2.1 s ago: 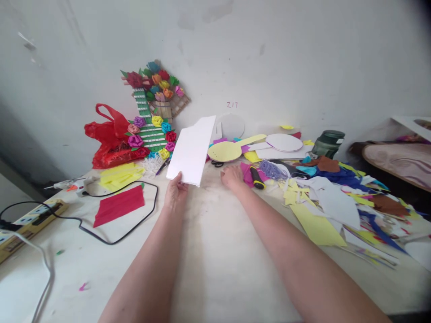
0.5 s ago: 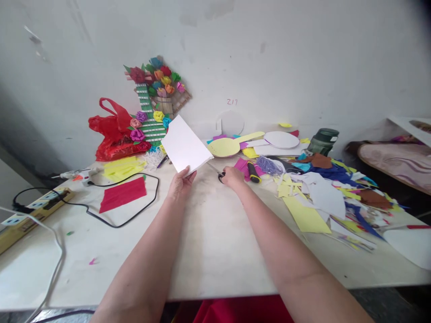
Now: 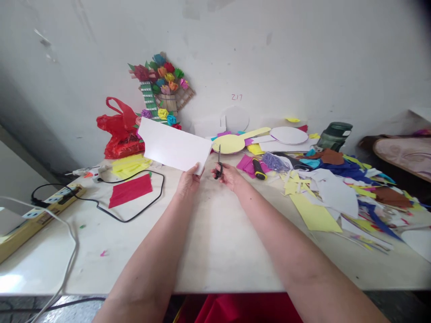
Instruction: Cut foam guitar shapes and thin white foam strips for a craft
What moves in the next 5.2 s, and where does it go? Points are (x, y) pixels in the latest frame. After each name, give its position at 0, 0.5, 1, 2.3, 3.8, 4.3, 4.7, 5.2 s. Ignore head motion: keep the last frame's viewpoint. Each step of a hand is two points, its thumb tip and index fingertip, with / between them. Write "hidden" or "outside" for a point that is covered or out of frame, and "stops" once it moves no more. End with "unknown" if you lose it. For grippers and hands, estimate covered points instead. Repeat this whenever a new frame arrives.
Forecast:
white foam sheet: (174, 147) (174, 156) (159, 160) (158, 160) (158, 161) (163, 160) stops
black-handled scissors: (219, 166) (219, 164) (209, 170) (205, 175) stops
left hand: (198, 165)/(192, 158) (202, 164)/(201, 161) (189, 161)/(186, 159) (185, 158)/(185, 156) (185, 159)/(183, 156) (192, 160)/(189, 157) stops
right hand: (215, 165)/(216, 166) (210, 164)/(215, 162) (207, 166)/(205, 171) (200, 172)/(201, 178) (196, 177)/(198, 178) (201, 172)/(204, 178) stops

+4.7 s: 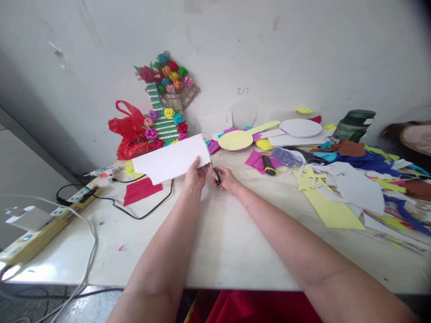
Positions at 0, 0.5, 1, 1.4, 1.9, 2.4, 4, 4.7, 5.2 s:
white foam sheet: (172, 159) (173, 159) (178, 160) (177, 160) (183, 159) (182, 159) (186, 159) stops
black-handled scissors: (215, 171) (214, 171) (217, 169) (216, 169) (221, 168) (220, 168) (224, 166) stops
left hand: (199, 158)/(195, 156) (200, 158)/(196, 156) (203, 160)/(201, 157) (203, 159)/(199, 157) (208, 161)/(205, 158) (208, 161)/(204, 158) (212, 163)/(212, 159) stops
right hand: (209, 170)/(211, 174) (208, 170)/(211, 175) (211, 167)/(213, 170) (209, 168)/(215, 161) (215, 163)/(226, 156) (213, 164)/(225, 155) (219, 160)/(230, 154) (219, 160)/(217, 163) (219, 160)/(219, 169)

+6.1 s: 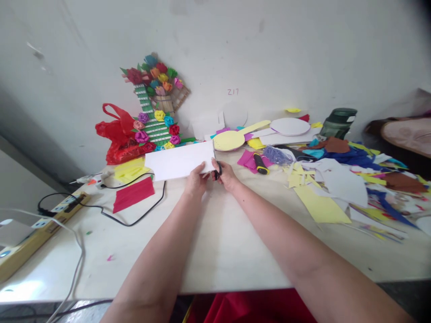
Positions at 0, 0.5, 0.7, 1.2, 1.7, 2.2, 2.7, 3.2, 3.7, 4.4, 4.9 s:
white foam sheet: (181, 161) (182, 161) (182, 161) (186, 161) (186, 162) (188, 161) (190, 161) (192, 163) (177, 162) (180, 155) (182, 150)
black-handled scissors: (217, 165) (218, 164) (218, 164) (221, 162) (222, 160) (223, 159) (228, 159) (227, 157) (232, 154) (221, 160) (223, 157)
left hand: (205, 164)/(202, 160) (206, 165)/(203, 160) (206, 165)/(204, 160) (210, 165)/(207, 160) (211, 166)/(209, 161) (212, 166)/(209, 160) (215, 167)/(212, 161) (212, 167)/(209, 161) (202, 163)/(199, 160) (206, 161)/(207, 166) (196, 161)/(193, 156)
right hand: (213, 159)/(212, 168) (213, 159)/(213, 169) (212, 159)/(213, 169) (216, 157)/(217, 167) (218, 156)/(219, 166) (218, 155)/(220, 165) (223, 153)/(225, 162) (223, 152)/(224, 161) (231, 147)/(228, 155) (213, 162)/(214, 160) (214, 160)/(216, 157)

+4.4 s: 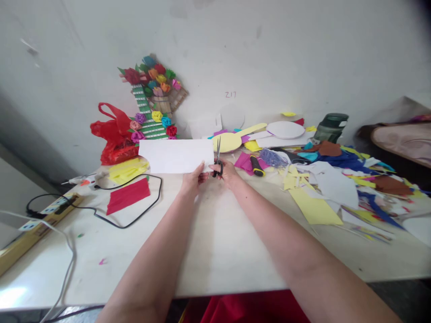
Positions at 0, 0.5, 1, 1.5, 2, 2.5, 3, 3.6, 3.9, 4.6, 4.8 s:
black-handled scissors: (218, 161) (220, 159) (219, 166) (226, 176) (219, 177) (218, 176) (216, 177) (215, 178) (215, 178) (216, 180) (222, 173)
left hand: (203, 162)/(204, 167) (193, 163)/(190, 157) (183, 162)/(179, 158) (180, 163)/(178, 158) (185, 163)/(184, 162) (185, 164)/(185, 161) (185, 165)/(185, 162) (186, 165)/(185, 163) (186, 166)/(186, 164) (185, 165)/(183, 162) (181, 163)/(181, 162)
right hand: (210, 164)/(211, 161) (211, 162)/(214, 158) (213, 167)/(215, 168) (224, 182)/(224, 181) (217, 183)/(217, 182) (215, 182)/(217, 182) (213, 183)/(215, 182) (212, 185)/(215, 183) (211, 185)/(215, 183) (212, 189)/(217, 186) (216, 178)/(221, 176)

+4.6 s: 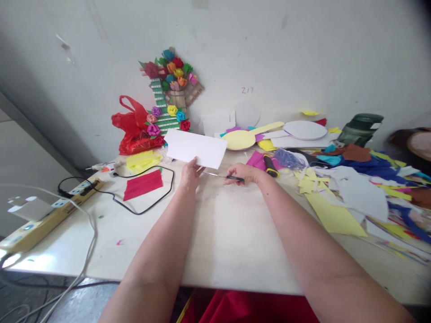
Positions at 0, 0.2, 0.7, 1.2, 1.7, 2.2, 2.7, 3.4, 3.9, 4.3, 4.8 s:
white foam sheet: (195, 148) (188, 146) (188, 146) (180, 148) (177, 148) (179, 148) (179, 148) (172, 155) (172, 155) (175, 154) (176, 154)
black-handled scissors: (228, 177) (234, 170) (245, 166) (228, 160) (221, 164) (220, 164) (219, 165) (214, 168) stops
right hand: (224, 185)/(228, 183) (228, 174)/(233, 173) (243, 169)/(249, 167) (225, 155)/(224, 162) (216, 161)/(217, 167) (213, 162)/(217, 167) (214, 165)/(216, 167) (209, 171)/(210, 169) (209, 173)/(211, 171) (208, 172)/(211, 171) (208, 170)/(211, 173)

